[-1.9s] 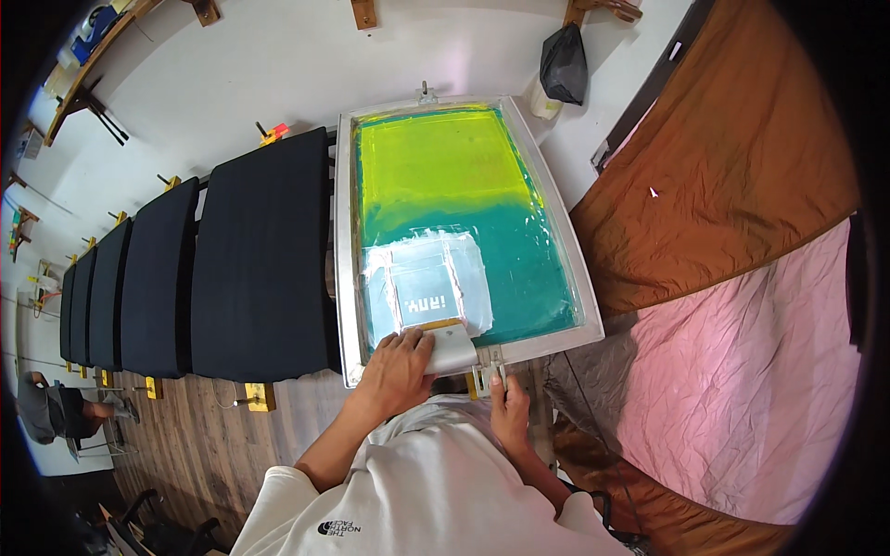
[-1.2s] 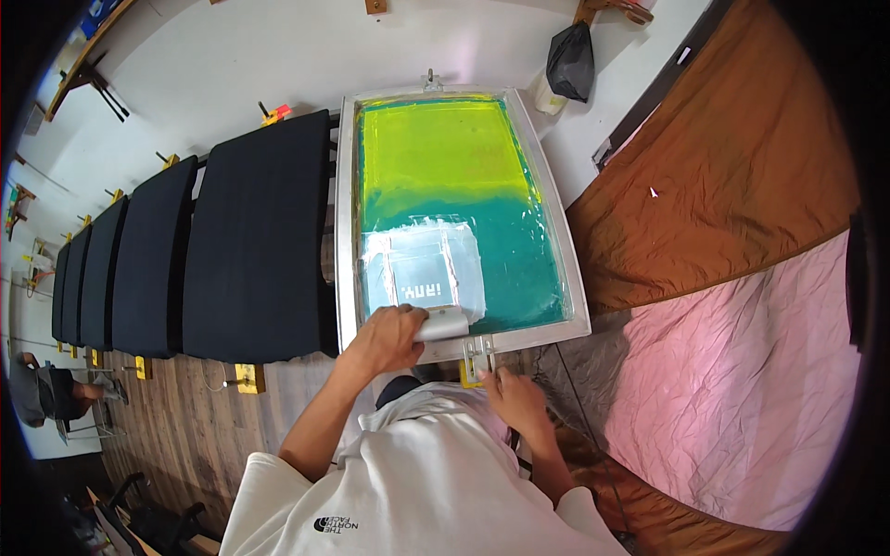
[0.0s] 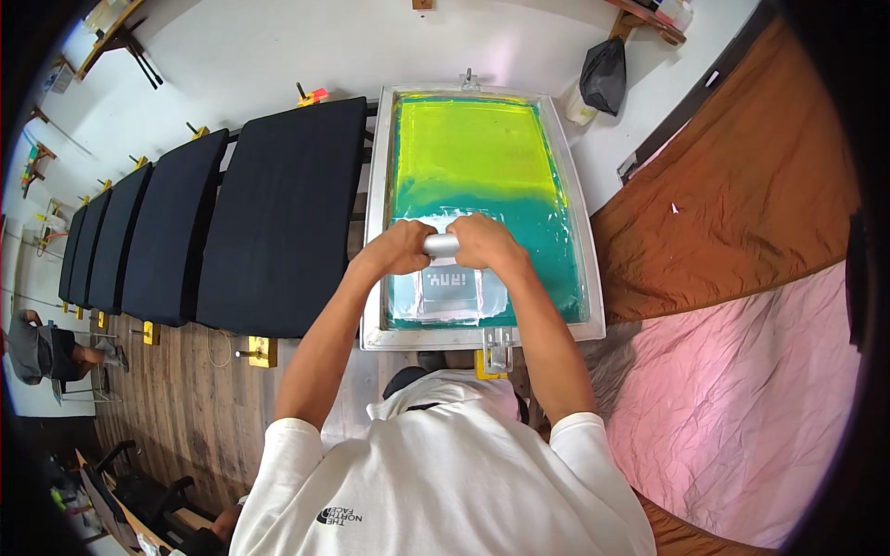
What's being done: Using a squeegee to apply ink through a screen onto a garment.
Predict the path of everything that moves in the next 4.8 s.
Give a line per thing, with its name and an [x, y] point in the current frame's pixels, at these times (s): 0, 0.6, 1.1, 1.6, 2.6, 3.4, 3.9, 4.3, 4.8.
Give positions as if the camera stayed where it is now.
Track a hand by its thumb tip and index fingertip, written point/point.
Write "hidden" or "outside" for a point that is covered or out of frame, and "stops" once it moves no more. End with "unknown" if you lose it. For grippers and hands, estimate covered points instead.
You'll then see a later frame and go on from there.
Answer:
squeegee with aluminium handle and amber blade: [441, 246] [439, 287] [435, 284] [451, 285] [424, 255] [450, 272] [442, 299] [462, 250] [469, 292]
left hand: [422, 258]/[427, 248] [403, 312]/[423, 278] [425, 298]/[434, 272] [424, 306]/[447, 271] [397, 267]/[411, 247] [428, 285]/[434, 272] [417, 321]/[433, 290] [440, 256]/[450, 242] [443, 295]/[457, 283]
right hand: [468, 257]/[456, 246] [437, 297]/[437, 282] [464, 305]/[444, 277] [471, 300]/[456, 275] [448, 257]/[432, 247] [477, 269]/[459, 263] [462, 309]/[446, 295] [484, 253]/[467, 239] [486, 304]/[483, 289]

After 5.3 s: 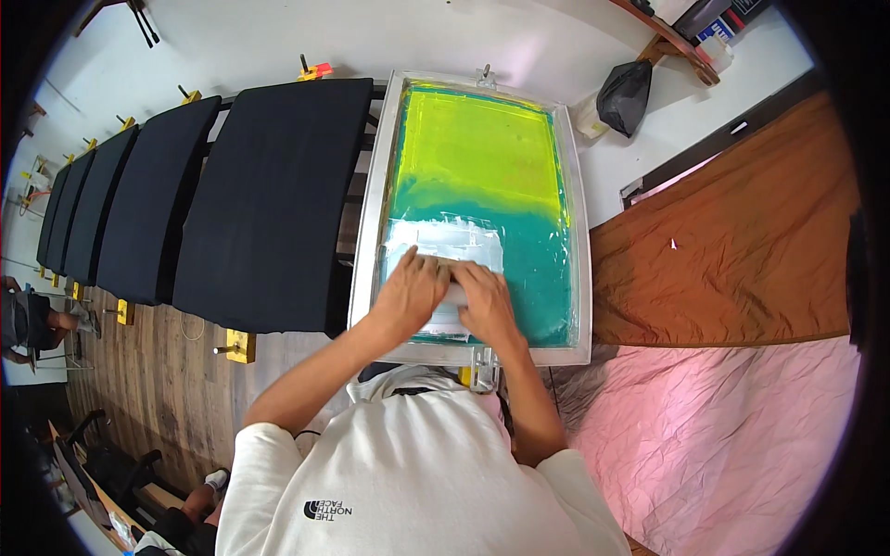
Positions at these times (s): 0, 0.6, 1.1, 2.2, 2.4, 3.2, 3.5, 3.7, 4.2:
squeegee with aluminium handle and amber blade: [451, 284] [443, 257] [444, 328] [452, 227] [450, 236] [437, 274] [436, 336] [427, 266] [443, 314]
left hand: [423, 289]/[439, 269] [418, 261]/[434, 250] [417, 335]/[433, 319] [423, 234]/[425, 226] [426, 235]/[427, 231] [413, 281]/[433, 263] [412, 342]/[433, 316] [402, 281]/[420, 261] [418, 316]/[436, 300]
right hand: [466, 301]/[453, 272] [471, 262]/[457, 245] [470, 332]/[454, 317] [475, 244]/[460, 226] [470, 256]/[457, 240] [460, 282]/[445, 264] [458, 333]/[444, 316] [451, 274]/[438, 264] [466, 312]/[451, 300]

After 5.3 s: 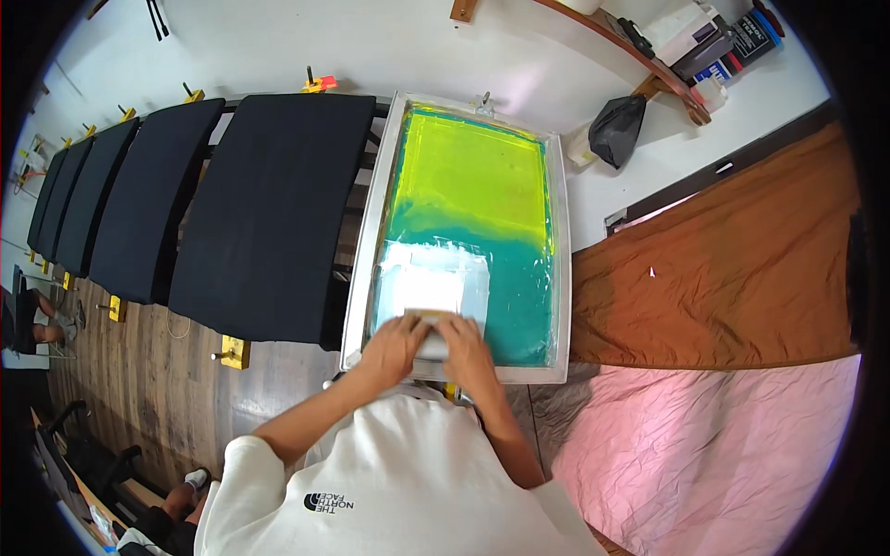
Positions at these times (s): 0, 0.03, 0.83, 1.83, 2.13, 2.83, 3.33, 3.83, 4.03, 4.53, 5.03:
squeegee with aluminium handle and amber blade: [431, 335] [431, 345] [436, 261] [437, 285] [430, 357] [428, 358] [431, 310] [430, 280] [431, 288] [430, 314] [430, 288]
left hand: [408, 342]/[426, 323] [405, 355]/[424, 336] [411, 264]/[425, 254] [417, 290]/[432, 278] [403, 368]/[426, 343] [400, 365]/[421, 342] [402, 320]/[426, 299] [408, 284]/[427, 272] [407, 291]/[425, 278] [407, 316]/[423, 305] [408, 286]/[423, 277]
right hand: [453, 344]/[440, 322] [452, 356]/[440, 333] [452, 269]/[442, 256] [458, 299]/[445, 282] [449, 371]/[438, 346] [450, 364]/[436, 343] [452, 323]/[439, 301] [452, 291]/[441, 276] [454, 296]/[441, 278] [450, 320]/[441, 309] [449, 297]/[438, 280]

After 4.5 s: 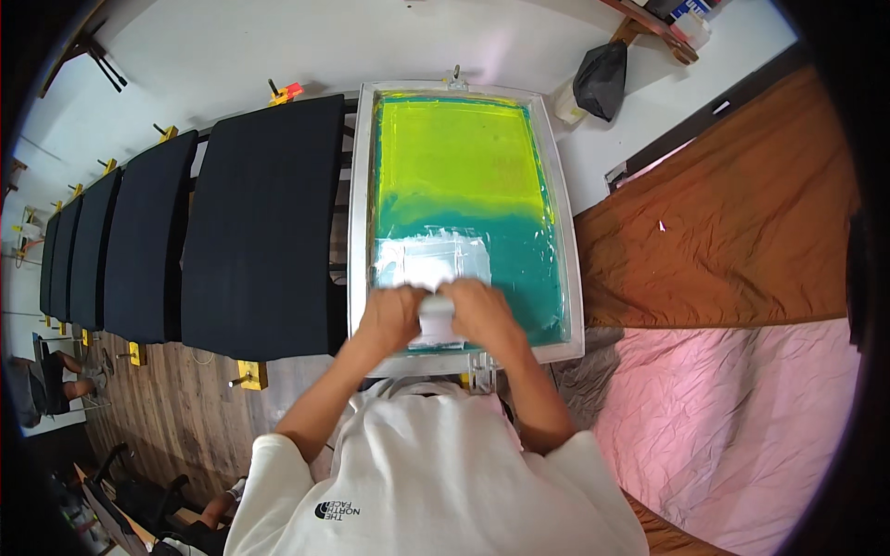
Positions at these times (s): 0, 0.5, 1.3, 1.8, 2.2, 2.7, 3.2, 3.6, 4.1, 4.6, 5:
squeegee with aluminium handle and amber blade: [435, 306] [432, 278] [433, 290] [443, 294] [442, 317] [439, 267] [442, 332] [442, 286] [433, 282] [437, 325] [440, 280]
left hand: [412, 312]/[427, 297] [410, 280]/[423, 268] [411, 294]/[425, 279] [421, 306]/[428, 293] [417, 324]/[433, 306] [416, 272]/[429, 261] [421, 337]/[433, 320] [418, 291]/[435, 273] [407, 288]/[428, 272] [411, 328]/[430, 311] [417, 289]/[430, 273]
right hand: [457, 309]/[446, 299] [454, 284]/[440, 268] [457, 296]/[440, 276] [468, 302]/[451, 287] [466, 326]/[446, 304] [462, 274]/[448, 256] [465, 330]/[453, 314] [465, 292]/[451, 272] [459, 285]/[445, 269] [459, 327]/[446, 308] [465, 286]/[452, 271]

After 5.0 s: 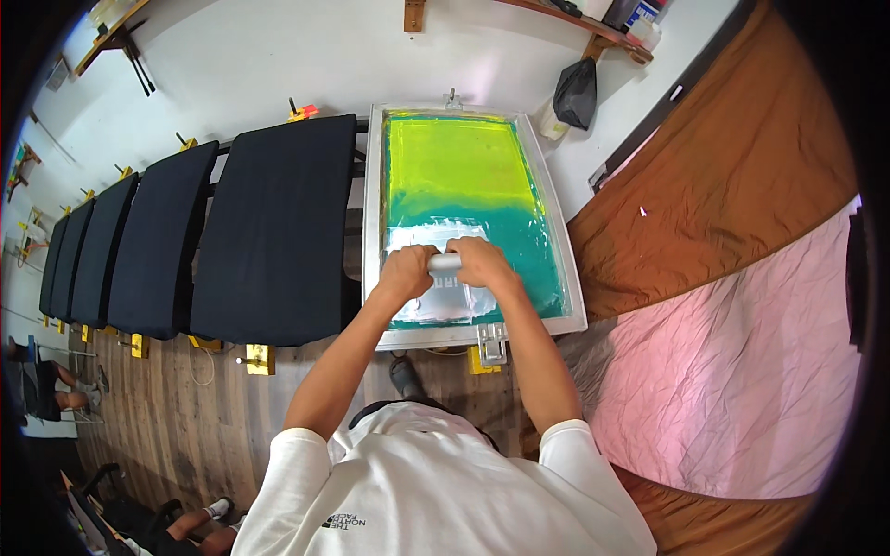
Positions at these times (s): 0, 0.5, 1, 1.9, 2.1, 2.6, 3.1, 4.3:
squeegee with aluminium handle and amber blade: [444, 263] [445, 279] [443, 267] [449, 323] [448, 323] [450, 329] stops
left hand: [423, 274]/[434, 260] [422, 289]/[435, 275] [422, 275]/[431, 263] [428, 335]/[437, 314] [429, 350]/[442, 316] [386, 300]/[361, 281] [360, 298]/[363, 310] [348, 294]/[352, 311]
right hand: [466, 270]/[453, 258] [466, 286]/[455, 274] [463, 273]/[451, 259] [465, 330]/[455, 308] [469, 343]/[456, 312] [538, 317]/[542, 297] [563, 297]/[568, 307] [568, 284]/[563, 301]

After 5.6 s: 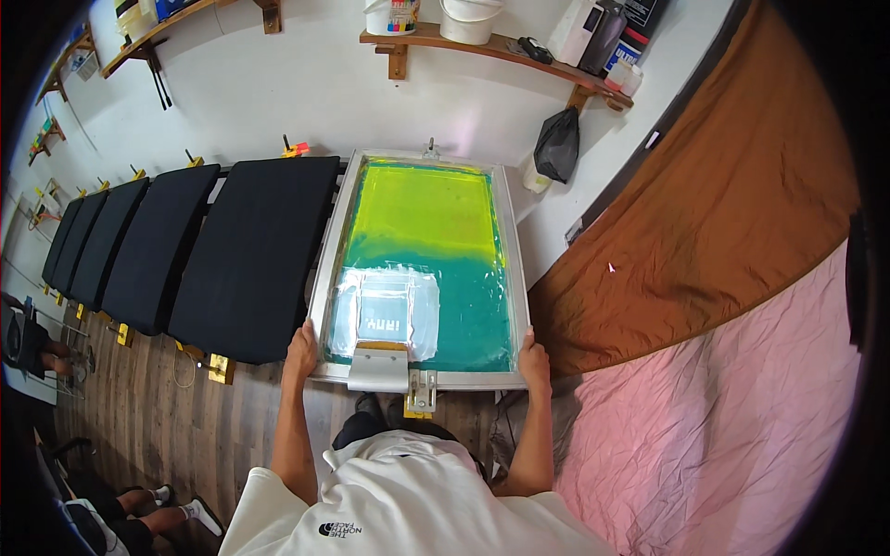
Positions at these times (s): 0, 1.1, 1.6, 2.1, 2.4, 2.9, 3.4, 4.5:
squeegee with aluminium handle and amber blade: [378, 367] [377, 367] [366, 370] [208, 331] [170, 322] [173, 323] [180, 332] [190, 338]
aluminium-framed green and yellow printing screen: [423, 260] [420, 259] [423, 256] [320, 229] [264, 233] [261, 243] [264, 248] [266, 251]
left hand: [305, 319]/[308, 333] [308, 319]/[312, 334] [301, 320]/[309, 338] [190, 283]/[203, 302] [158, 283]/[170, 303] [161, 288]/[169, 311] [163, 299]/[176, 313] [176, 309]/[189, 321]
right hand: [531, 329]/[525, 350] [531, 327]/[526, 349] [542, 336]/[528, 352] [434, 339]/[426, 347] [353, 323]/[357, 334] [343, 314]/[350, 329] [346, 328]/[351, 340] [342, 332]/[344, 340]

